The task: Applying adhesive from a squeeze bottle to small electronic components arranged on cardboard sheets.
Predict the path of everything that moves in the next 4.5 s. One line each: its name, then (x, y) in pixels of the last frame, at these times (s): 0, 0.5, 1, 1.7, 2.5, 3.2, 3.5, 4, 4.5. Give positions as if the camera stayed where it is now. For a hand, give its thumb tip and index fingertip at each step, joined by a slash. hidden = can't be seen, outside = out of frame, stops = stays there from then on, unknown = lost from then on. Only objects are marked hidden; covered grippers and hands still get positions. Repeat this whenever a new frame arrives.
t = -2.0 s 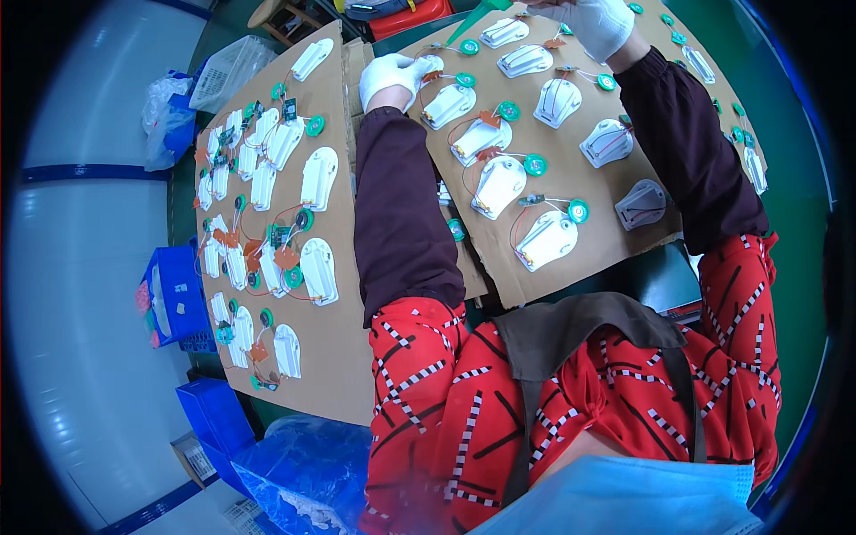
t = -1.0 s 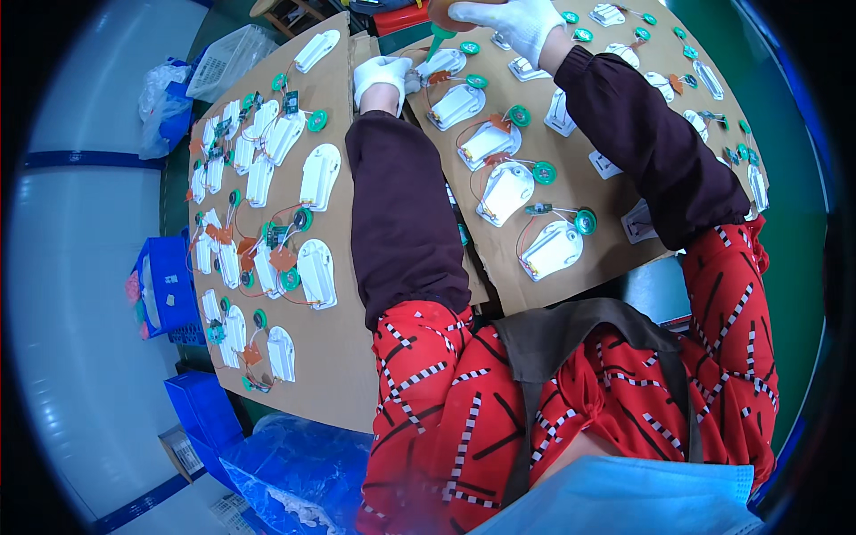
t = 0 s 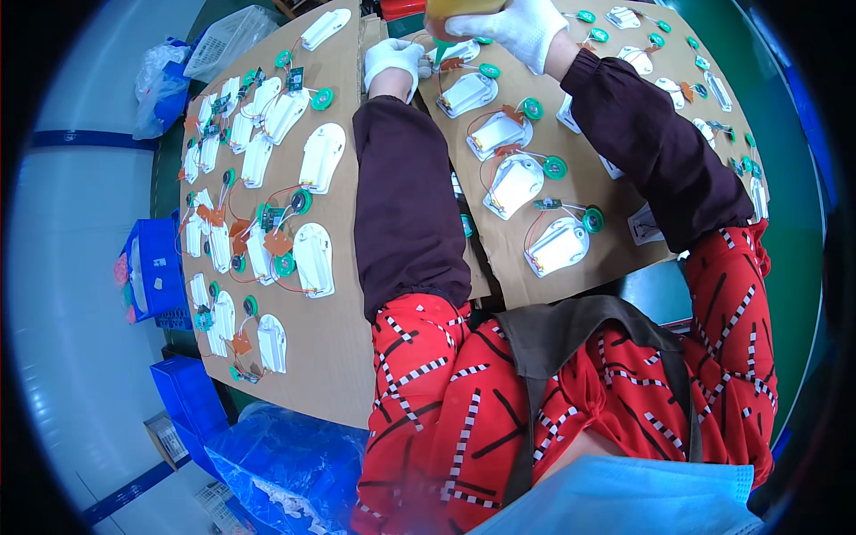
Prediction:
amber glue squeeze bottle with green nozzle: (461, 15) (456, 13) (453, 19) (469, 22) (769, 174) (709, 170) (683, 146) (670, 137) (652, 132)
left hand: (419, 46)/(418, 48) (420, 50)/(417, 52) (423, 51)/(419, 53) (417, 54)/(414, 55) (424, 24)/(403, 9) (556, 126)/(549, 119) (532, 105)/(531, 90) (532, 109)/(533, 104) (530, 107)/(525, 99)
right hand: (447, 29)/outside (450, 4)/outside (448, 18)/outside (459, 17)/outside (784, 204)/(772, 164) (724, 190)/(715, 157) (689, 166)/(694, 138) (650, 149)/(680, 102) (630, 156)/(669, 88)

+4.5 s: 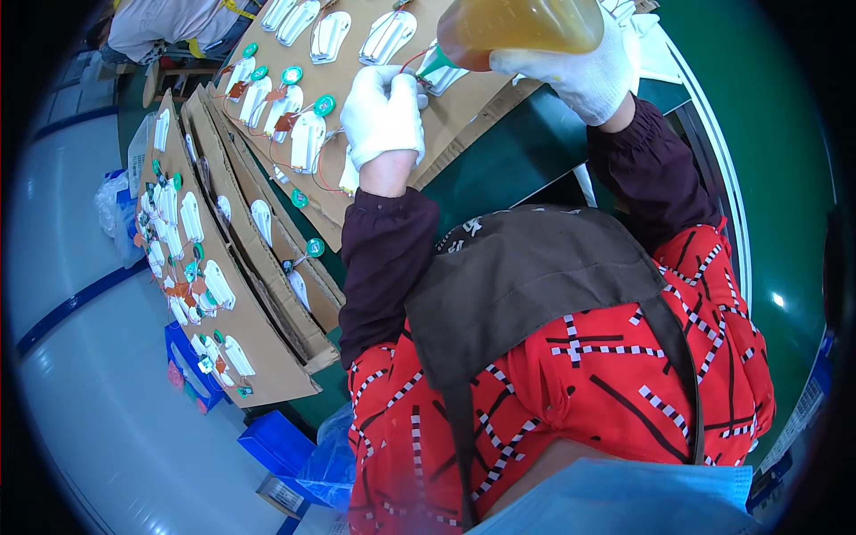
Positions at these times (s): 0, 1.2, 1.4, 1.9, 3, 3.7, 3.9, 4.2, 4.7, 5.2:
amber glue squeeze bottle with green nozzle: (515, 27) (532, 32) (538, 34) (530, 34) (526, 53) (521, 142) (529, 155) (590, 96) (703, 41) outside
left hand: (404, 78)/(400, 73) (401, 78)/(399, 74) (402, 77)/(401, 73) (400, 76)/(399, 74) (394, 78)/(385, 73) (392, 80)/(384, 76) (390, 80)/(383, 77) (390, 82)/(383, 71) (321, 54)/(324, 35) (386, 43)/(372, 45)
right hand: (498, 66)/outside (515, 76)/outside (520, 78)/outside (517, 83)/outside (509, 94)/(514, 14) (538, 138)/(503, 100) (538, 155)/(513, 122) (597, 128)/(580, 56) (740, 81)/(691, 15) (655, 3)/outside

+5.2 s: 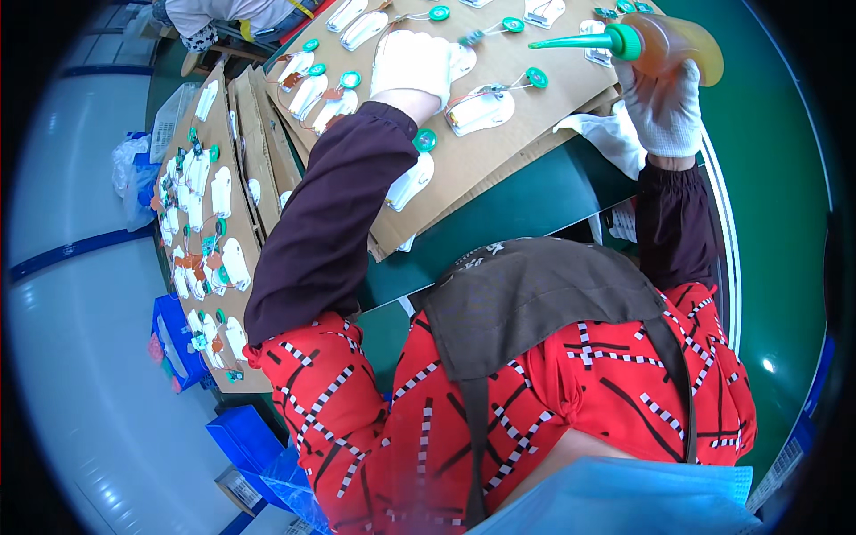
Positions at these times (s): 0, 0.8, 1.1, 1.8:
amber glue squeeze bottle with green nozzle: (662, 49) (540, 26) (523, 34) (516, 60)
left hand: (448, 63)/(434, 62) (421, 68)/(421, 69) (421, 72)/(421, 72) (425, 72)/(423, 76)
right hand: (690, 70)/(654, 31) (529, 42)/(538, 0) (506, 60)/(513, 11) (510, 93)/(521, 40)

